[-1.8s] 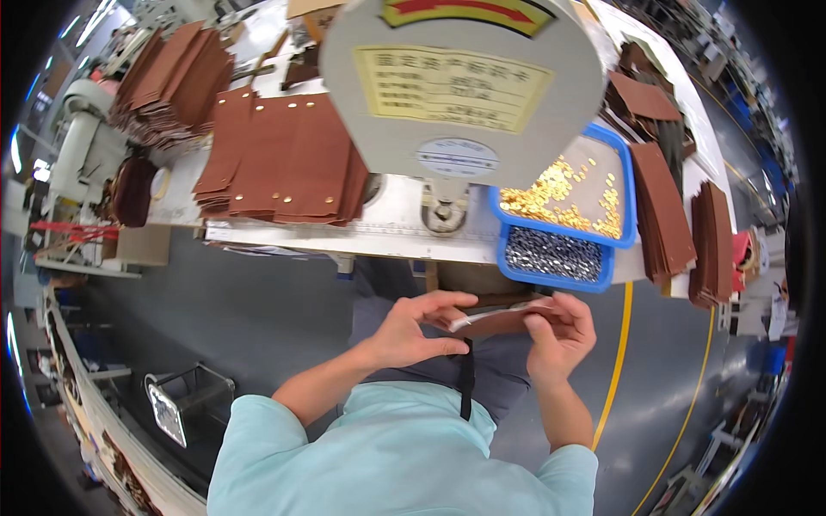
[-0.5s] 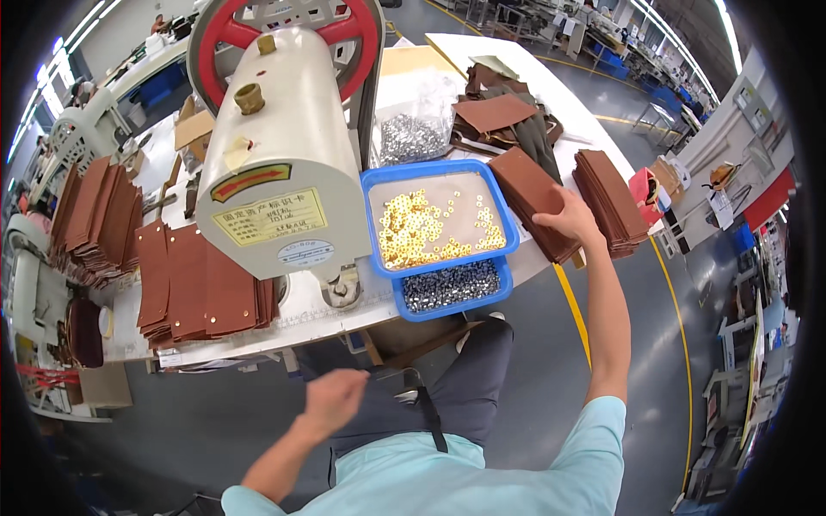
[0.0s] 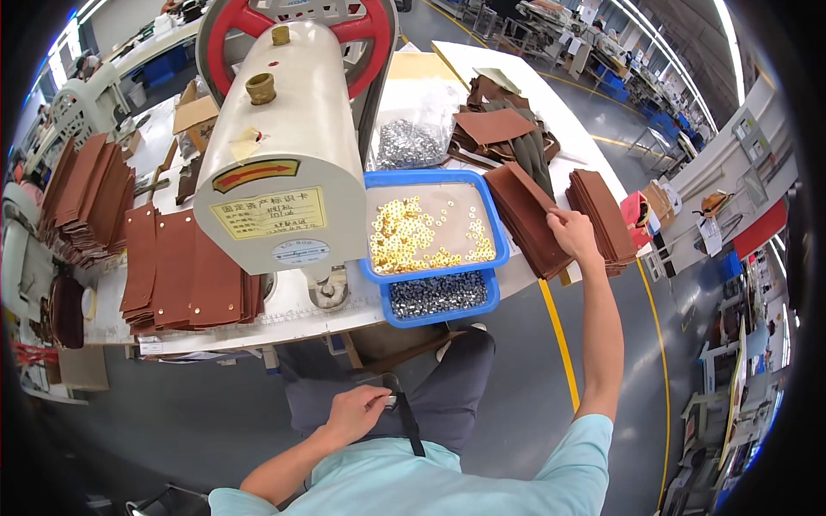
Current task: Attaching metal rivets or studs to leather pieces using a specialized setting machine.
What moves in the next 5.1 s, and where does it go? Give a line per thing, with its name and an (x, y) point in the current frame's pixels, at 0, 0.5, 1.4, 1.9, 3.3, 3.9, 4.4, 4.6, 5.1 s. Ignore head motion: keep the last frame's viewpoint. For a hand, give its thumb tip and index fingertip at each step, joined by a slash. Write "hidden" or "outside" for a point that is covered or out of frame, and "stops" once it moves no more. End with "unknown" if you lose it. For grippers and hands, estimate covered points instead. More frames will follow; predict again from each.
brown leather panel with gold studs: (532, 213) (409, 339) (371, 370) (384, 377) (367, 366) (361, 369) (362, 371) (386, 380) (393, 385)
left hand: (385, 399)/(388, 391) (412, 332)/(416, 319) (362, 352)/(367, 337) (372, 350)/(380, 337) (401, 372)/(407, 360) (401, 392)/(409, 387) (396, 389)/(405, 386) (399, 394)/(404, 390) (402, 399)/(400, 390)
right hand: (547, 219)/(552, 211) (440, 408)/(437, 385) (452, 242)/(448, 237) (481, 222)/(479, 215) (430, 309)/(429, 300) (423, 305)/(426, 299) (422, 330)/(419, 325) (414, 380)/(406, 375) (415, 387)/(404, 383)

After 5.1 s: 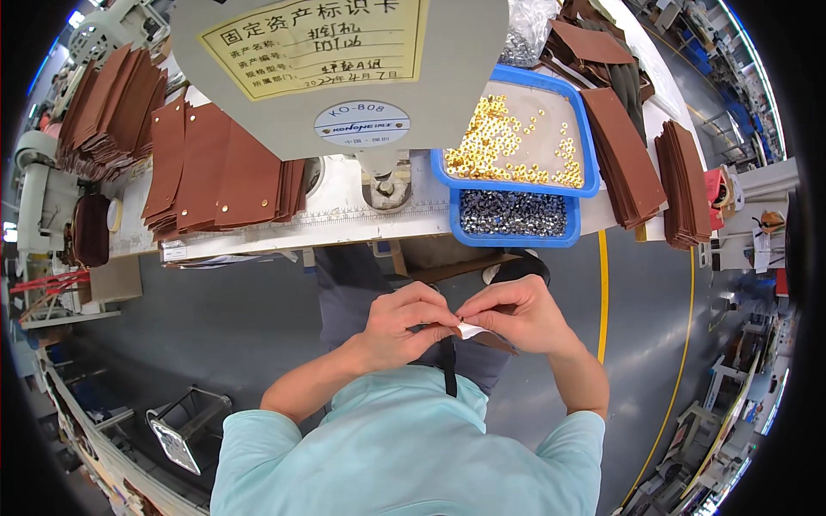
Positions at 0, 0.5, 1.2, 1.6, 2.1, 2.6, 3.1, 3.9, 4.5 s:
brown leather panel with gold studs: (458, 328) (452, 321) (451, 312) (447, 289) (436, 295) (434, 304) (432, 308) (439, 311) (439, 272)
left hand: (452, 330)/(454, 321) (455, 324)/(457, 313) (462, 328)/(461, 296) (436, 308)/(447, 275) (424, 287)/(430, 262) (440, 281)/(450, 269) (441, 285)/(452, 273) (448, 295)/(455, 277) (436, 294)/(439, 291)
right hand: (472, 321)/(460, 313) (470, 329)/(466, 313) (461, 312)/(461, 304) (536, 180)/(534, 170) (537, 161)/(537, 157) (460, 279)/(461, 276) (458, 287)/(453, 280) (458, 290)/(458, 280) (489, 212)/(486, 203)

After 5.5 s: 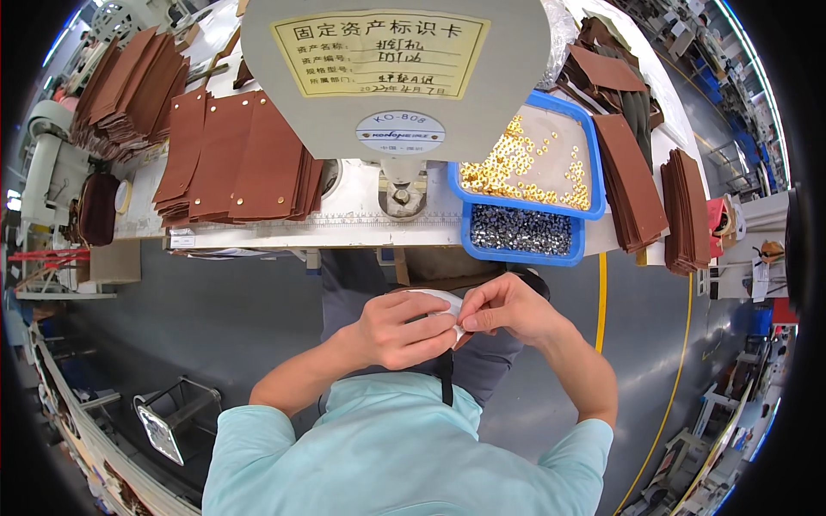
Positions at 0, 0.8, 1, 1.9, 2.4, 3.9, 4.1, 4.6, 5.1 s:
brown leather panel with gold studs: (441, 307) (456, 324) (453, 324) (440, 320) (453, 295) (436, 316) (438, 319) (459, 298) (463, 303)
left hand: (449, 332)/(449, 330) (443, 324)/(447, 322) (446, 325)/(448, 319) (456, 337)/(451, 313) (376, 308)/(379, 304) (441, 280)/(451, 259) (446, 287)/(455, 266) (455, 298)/(458, 278) (450, 304)/(453, 286)
right hand: (466, 327)/(463, 323) (457, 338)/(457, 315) (451, 337)/(455, 314) (450, 334)/(453, 311) (528, 284)/(531, 285) (464, 282)/(463, 274) (461, 284)/(462, 274) (495, 261)/(492, 254) (513, 231)/(511, 227)

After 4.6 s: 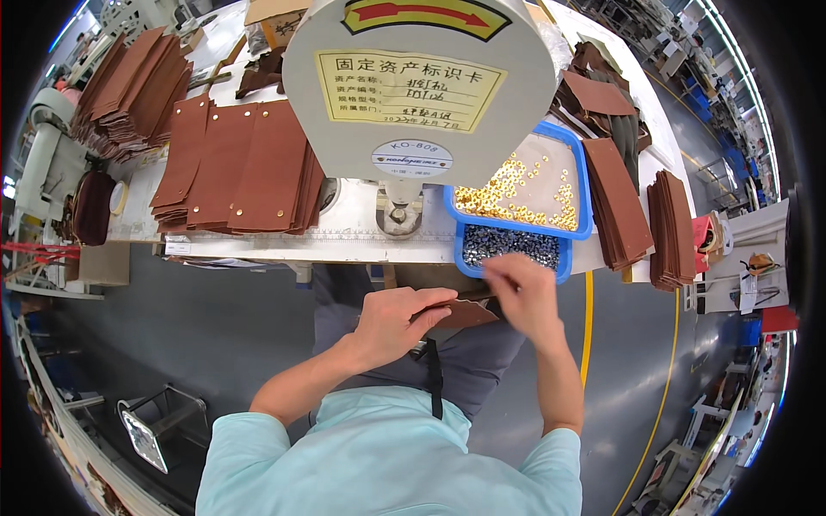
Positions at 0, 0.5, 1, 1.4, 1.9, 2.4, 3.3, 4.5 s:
brown leather panel with gold studs: (452, 313) (455, 318) (432, 317) (431, 324) (457, 342) (458, 322) (455, 321) (438, 328)
left hand: (448, 313)/(450, 294) (443, 319)/(447, 302) (449, 344)/(448, 340) (443, 345)/(443, 344) (448, 346)/(442, 343) (446, 339)/(445, 323) (452, 332)/(456, 315) (432, 335)/(446, 301)
right hand: (486, 278)/(483, 272) (503, 250)/(501, 246) (470, 334)/(464, 328) (464, 342)/(458, 336) (463, 359)/(460, 336) (464, 331)/(465, 318) (473, 319)/(468, 294) (464, 312)/(461, 305)

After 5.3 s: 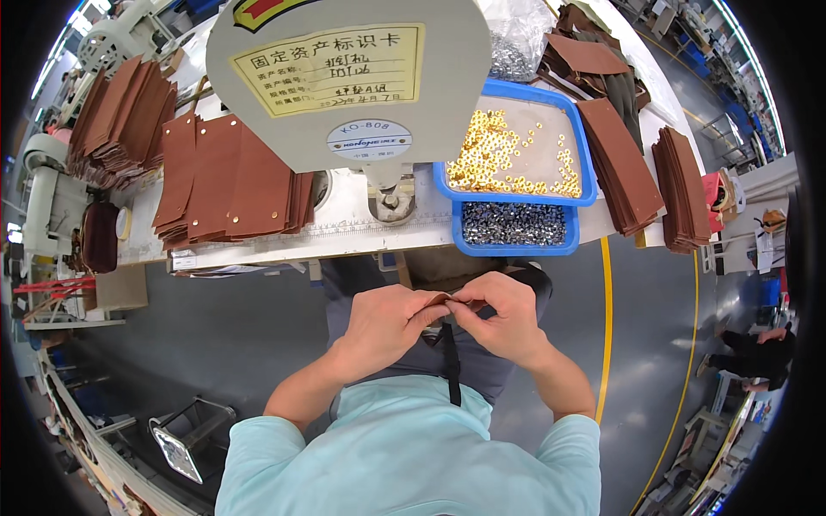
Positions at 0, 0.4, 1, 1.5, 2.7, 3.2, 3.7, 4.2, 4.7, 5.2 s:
brown leather panel with gold studs: (441, 304) (451, 294) (456, 301) (441, 300) (439, 301) (455, 324) (450, 320) (434, 327) (367, 291) (191, 187)
left hand: (444, 312)/(446, 296) (440, 316)/(443, 308) (438, 319)/(442, 323) (440, 328)/(443, 326) (442, 328)/(446, 325) (449, 327)/(449, 318) (462, 335)/(457, 309) (407, 288)/(411, 280) (259, 317)/(306, 271) (170, 182)/(165, 162)
right hand: (455, 304)/(456, 295) (493, 230)/(488, 219) (498, 224)/(493, 216) (471, 315)/(462, 309) (463, 327)/(459, 322) (459, 335)/(460, 313) (467, 319)/(460, 313) (471, 327)/(458, 272) (447, 312)/(439, 299) (403, 329)/(392, 301)

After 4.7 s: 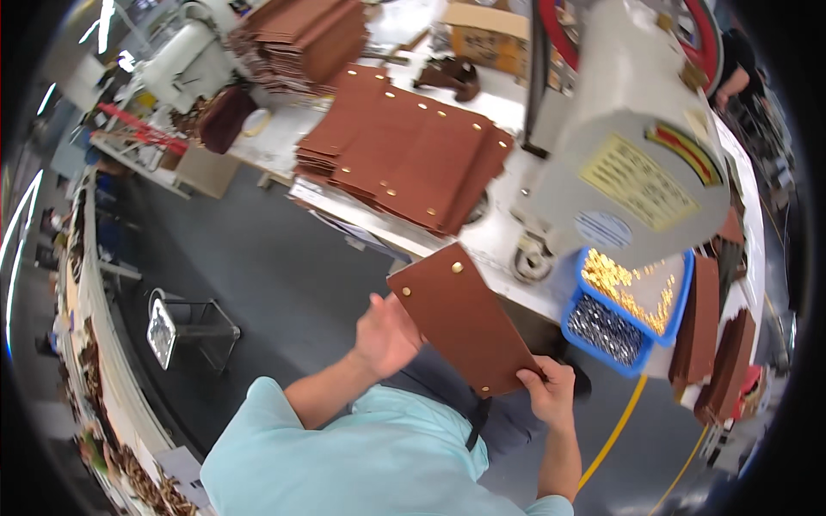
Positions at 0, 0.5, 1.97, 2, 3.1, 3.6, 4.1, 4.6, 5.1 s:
brown leather panel with gold studs: (465, 319) (363, 133) (396, 139) stops
brown leather panel with punched holes: (701, 316) (701, 316) (701, 316) (703, 316) (516, 376) (524, 371) (525, 384) (535, 371) (541, 363)
left hand: (373, 288)/(431, 273) (352, 116)/(352, 94) (465, 346)/(468, 336) (465, 347)/(469, 337) (527, 348)/(532, 342) (531, 338)/(540, 327) (540, 357)/(554, 345) (538, 372)/(550, 356) (531, 382)/(534, 376)
right hand: (519, 373)/(519, 359) (469, 366)/(474, 338) (691, 349)/(701, 338) (695, 348)/(702, 340) (634, 280)/(636, 275) (635, 300)/(636, 295) (550, 361)/(558, 350) (566, 365)/(568, 358) (596, 325)/(597, 320)

